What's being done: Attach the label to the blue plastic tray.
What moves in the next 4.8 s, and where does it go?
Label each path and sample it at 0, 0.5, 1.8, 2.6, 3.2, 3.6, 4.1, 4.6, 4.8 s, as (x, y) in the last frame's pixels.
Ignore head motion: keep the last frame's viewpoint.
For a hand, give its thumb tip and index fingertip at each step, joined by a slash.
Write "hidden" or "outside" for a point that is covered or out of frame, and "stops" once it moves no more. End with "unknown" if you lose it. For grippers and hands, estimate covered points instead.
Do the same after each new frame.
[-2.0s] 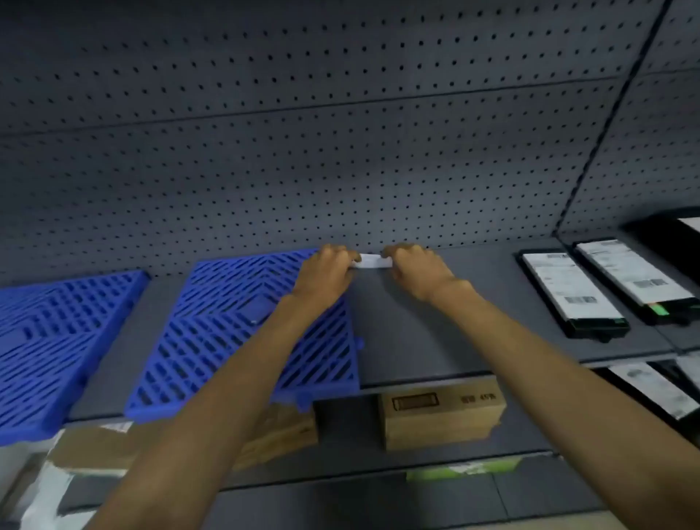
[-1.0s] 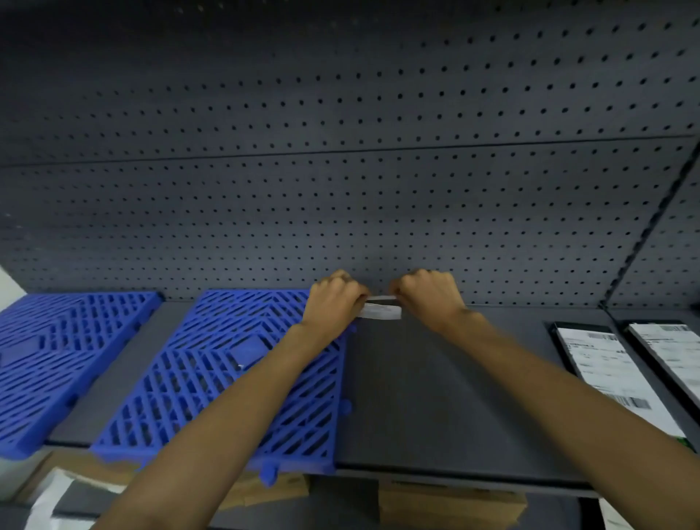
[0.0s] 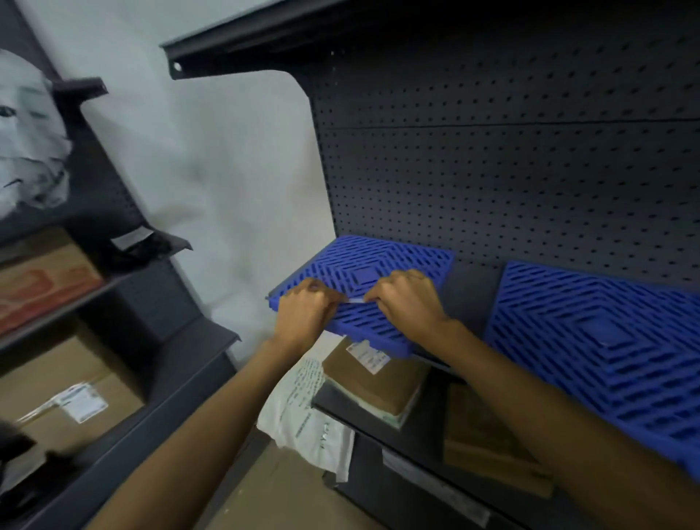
white paper label: (355, 299) (326, 308) hidden hidden (325, 308) stops
white paper label: outside outside outside outside outside (610, 379) (599, 401) (593, 397) (593, 397)
left hand: (335, 310)/(341, 303) (306, 313)/(311, 304) outside outside (688, 323)/(690, 320) (586, 377)/(588, 372) (573, 418)/(572, 392) outside outside
right hand: (380, 288)/(363, 286) (342, 321)/(333, 315) outside outside outside (670, 403)/(641, 378) (664, 459)/(624, 415) outside outside

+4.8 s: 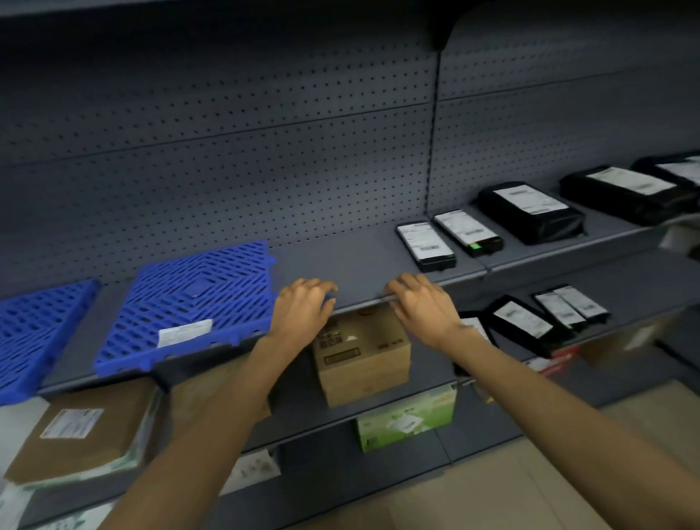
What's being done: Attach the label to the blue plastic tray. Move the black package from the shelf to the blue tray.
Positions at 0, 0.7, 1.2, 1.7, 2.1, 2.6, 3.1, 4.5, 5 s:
slim black package with white label: (425, 245) (425, 245) (424, 234) (418, 239) (359, 310) (105, 476) outside outside outside
slim black package with white label and green sticker: (467, 231) (467, 231) (467, 229) (456, 223) (400, 269) (201, 372) outside outside outside
left hand: (331, 296)/(332, 285) (464, 261)/(452, 241) (449, 256)/(428, 234) (435, 268)/(415, 243) (391, 342)/(360, 317) (186, 483)/(120, 470) outside outside (104, 322)/(120, 297)
right hand: (395, 301)/(390, 289) (513, 265)/(508, 251) (459, 249)/(464, 223) (461, 249)/(448, 229) (412, 304)/(390, 282) (229, 417)/(189, 393) (19, 463)/outside outside (201, 331)/(208, 306)

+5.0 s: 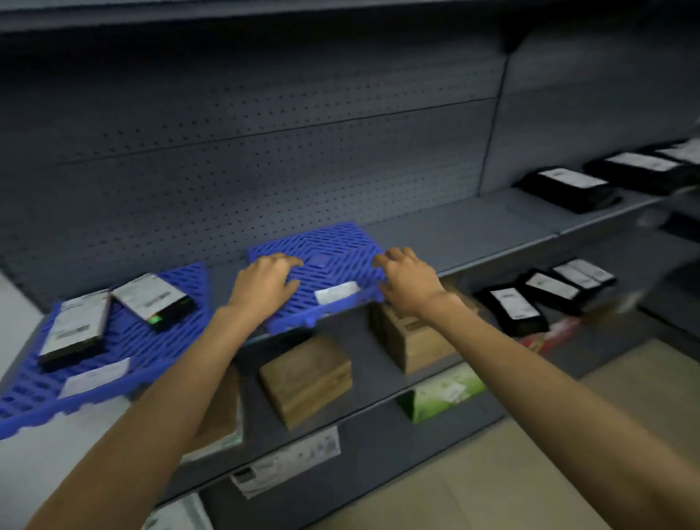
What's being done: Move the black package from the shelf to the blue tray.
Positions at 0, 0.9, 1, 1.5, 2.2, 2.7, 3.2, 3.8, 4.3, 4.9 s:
slim black package with white label: hidden hidden hidden hidden (698, 145) (698, 145) (698, 145) outside outside outside
left hand: (296, 279)/(300, 258) outside outside outside outside outside outside outside outside outside
right hand: (383, 281)/(378, 262) outside outside outside outside outside outside outside outside outside

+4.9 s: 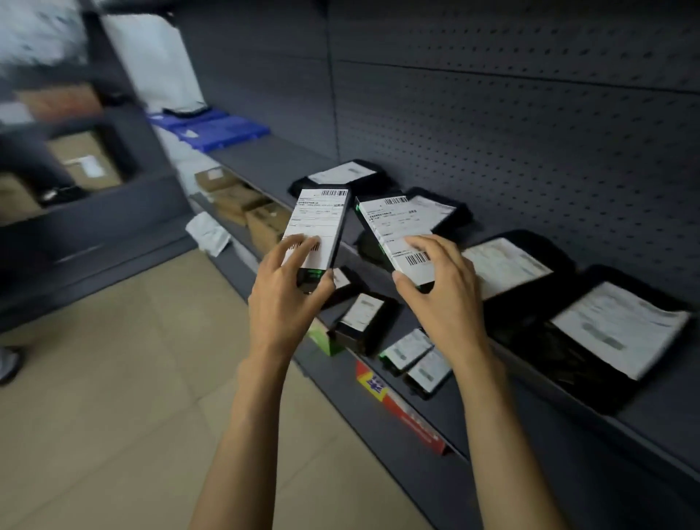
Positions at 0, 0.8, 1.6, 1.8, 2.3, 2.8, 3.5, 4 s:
slim black package with white label: (314, 233) (101, 220) (95, 139) (88, 118) (129, 99) (161, 94) (153, 91) hidden
slim black package with white label: (399, 239) (162, 201) (136, 136) (125, 118) (158, 105) (183, 99) stops
left hand: (329, 270)/(318, 237) (119, 238)/(102, 224) (106, 149)/(96, 142) (97, 128)/(88, 121) (136, 109)/(132, 103) (169, 102)/(169, 100) (161, 110)/(168, 105) (154, 136)/(163, 132)
right hand: (399, 275)/(407, 241) (168, 217)/(167, 201) (137, 144)/(139, 135) (124, 125)/(127, 117) (154, 110)/(159, 104) (175, 101)/(180, 98) (165, 116)/(173, 113) (146, 148)/(156, 146)

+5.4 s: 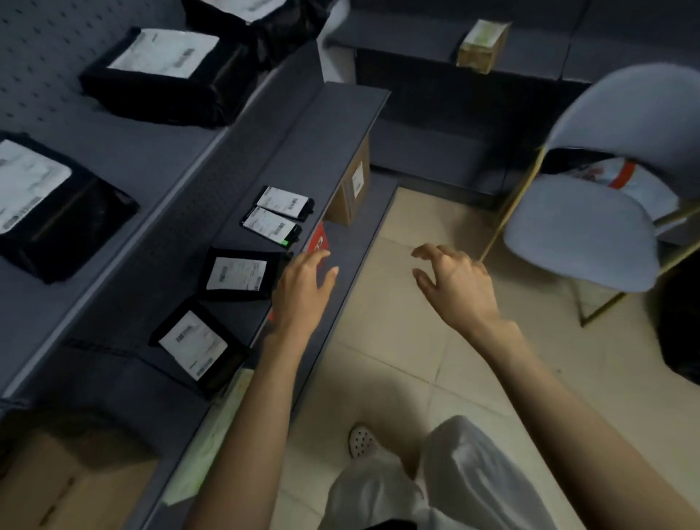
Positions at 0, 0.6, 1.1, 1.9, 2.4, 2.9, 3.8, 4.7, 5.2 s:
slim black package with white label: (271, 226) (271, 226) (271, 226) (270, 224) (277, 197) (326, 212) hidden hidden hidden
slim black package with white label: (284, 202) (284, 202) (284, 202) (283, 197) (310, 172) (350, 152) outside hidden hidden
left hand: (334, 268)/(326, 252) (320, 216)/(302, 215) (300, 221)/(273, 223) (297, 228)/(262, 237) (311, 210)/(269, 210) (371, 236)/(315, 230) unknown
right hand: (417, 270)/(416, 253) (362, 173)/(355, 166) (317, 207)/(311, 192) (296, 219)/(297, 190) (325, 200)/(327, 167) (387, 183)/(363, 134) outside unknown

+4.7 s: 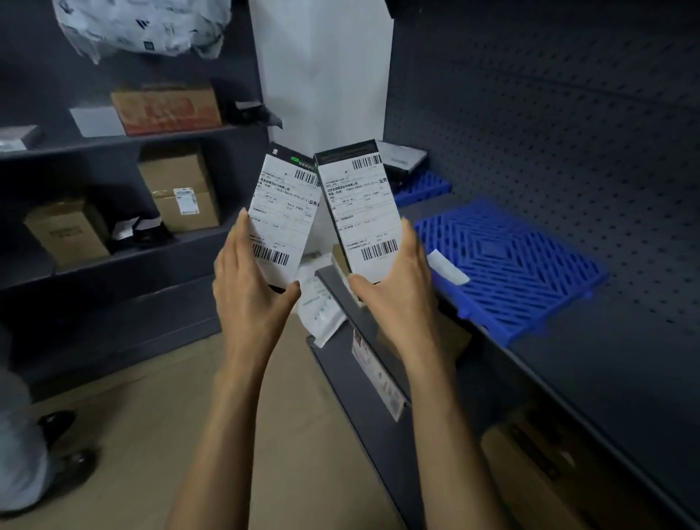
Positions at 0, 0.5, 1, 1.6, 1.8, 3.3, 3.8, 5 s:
slim black package with white label: (282, 216) (334, 135) (374, 124) (376, 120) (374, 123) hidden hidden hidden
slim black package with white label: (360, 211) (385, 138) (401, 141) (401, 133) (402, 139) hidden hidden hidden
left hand: (297, 283)/(240, 213) (340, 180)/(310, 133) (380, 144)/(368, 117) (385, 147)/(386, 132) (379, 159)/(386, 140) unknown
right hand: (352, 273)/(406, 214) (376, 174)/(418, 142) (394, 156)/(426, 137) (399, 150)/(414, 141) (404, 167)/(418, 158) unknown

